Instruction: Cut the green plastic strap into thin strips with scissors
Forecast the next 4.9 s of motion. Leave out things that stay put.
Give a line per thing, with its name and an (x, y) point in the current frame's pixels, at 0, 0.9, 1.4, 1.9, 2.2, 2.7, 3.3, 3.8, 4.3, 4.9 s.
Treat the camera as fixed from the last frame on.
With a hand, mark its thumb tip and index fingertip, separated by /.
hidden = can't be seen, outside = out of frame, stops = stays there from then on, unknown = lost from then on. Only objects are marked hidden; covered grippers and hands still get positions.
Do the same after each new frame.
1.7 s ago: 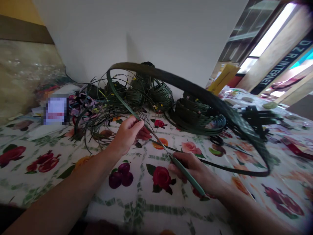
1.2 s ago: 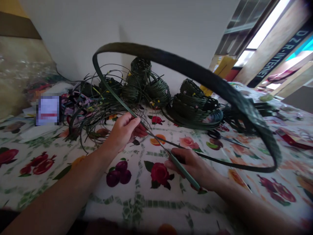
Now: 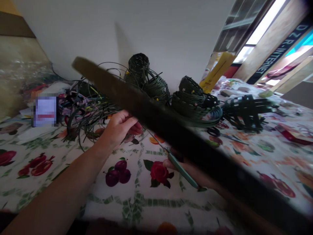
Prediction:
long green plastic strap: (156, 121) (164, 89) (157, 114) (163, 79) (162, 80) (161, 86) (167, 59) (164, 89) (147, 137) (66, 137)

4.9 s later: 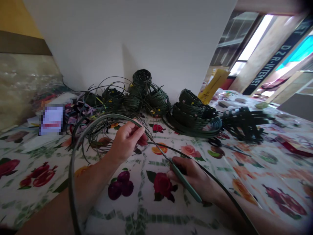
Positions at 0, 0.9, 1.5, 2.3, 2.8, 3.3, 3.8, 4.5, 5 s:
long green plastic strap: (76, 147) (70, 153) (174, 102) (167, 137) (172, 121) (175, 104) (181, 91) (175, 100) (182, 89)
left hand: (146, 128)/(143, 134) (146, 128)/(144, 133) (143, 125)/(139, 132) (143, 125)/(139, 131) (144, 125)/(140, 130) (145, 127)/(141, 132) (141, 123)/(137, 129) (142, 125)/(138, 130) (144, 127)/(140, 132)

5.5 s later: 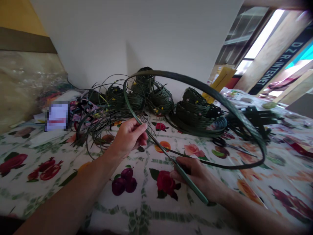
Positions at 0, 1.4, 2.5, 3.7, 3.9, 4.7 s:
long green plastic strap: (191, 81) (183, 92) (196, 79) (177, 100) (171, 111) (204, 72)
left hand: (149, 125)/(145, 131) (146, 121)/(141, 129) (146, 120)/(141, 128) (145, 121)/(141, 129) (143, 119)/(139, 127) (145, 121)/(140, 132)

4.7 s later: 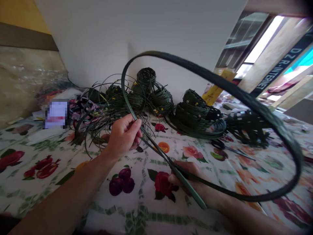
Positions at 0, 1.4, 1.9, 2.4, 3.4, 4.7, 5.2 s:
long green plastic strap: (205, 74) (167, 118) (169, 126) (187, 102) (125, 151) (158, 135) (149, 141)

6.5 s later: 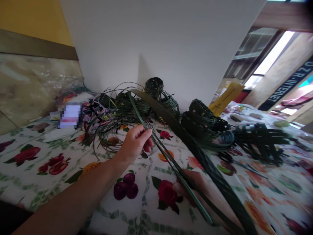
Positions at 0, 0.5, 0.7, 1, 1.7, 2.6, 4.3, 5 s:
long green plastic strap: (179, 129) (184, 123) (176, 134) (127, 150) (103, 128) (127, 146) (120, 146) (60, 125)
green-handled cutting tool: (188, 190) (187, 191) (187, 186) (186, 185) (191, 189) (193, 184) stops
left hand: (154, 130)/(149, 139) (154, 130)/(149, 139) (154, 129)/(149, 138) (153, 128)/(147, 135) (149, 126)/(144, 130) (152, 127)/(147, 134) (158, 131)/(152, 140) (156, 129)/(150, 135)
right hand: (173, 186)/(184, 194) (173, 182)/(182, 193) (174, 185)/(184, 190) (175, 182)/(182, 189) (177, 187)/(184, 190) (185, 189)/(186, 188) (181, 178)/(181, 183) (182, 183)/(189, 189)

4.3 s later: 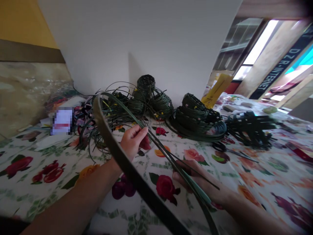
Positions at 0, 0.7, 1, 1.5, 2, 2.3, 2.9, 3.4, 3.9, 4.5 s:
long green plastic strap: (113, 147) (45, 131) (52, 117) (51, 111) (70, 133) (55, 122) (60, 107) (53, 110) (54, 130) (100, 142)
left hand: (150, 128)/(145, 138) (148, 126)/(143, 133) (145, 123)/(141, 130) (147, 124)/(141, 132) (148, 126)/(145, 133) (148, 127)/(144, 135) (143, 122)/(139, 130) (144, 124)/(141, 131) (144, 124)/(141, 132) (146, 126)/(143, 135)
right hand: (176, 172)/(176, 176) (176, 176)/(183, 181) (174, 178)/(180, 180) (175, 173)/(183, 178) (175, 173)/(179, 179) (171, 172)/(182, 180) (172, 173)/(181, 178) (173, 170)/(183, 180) (171, 174)/(181, 179) (173, 173)/(181, 180)

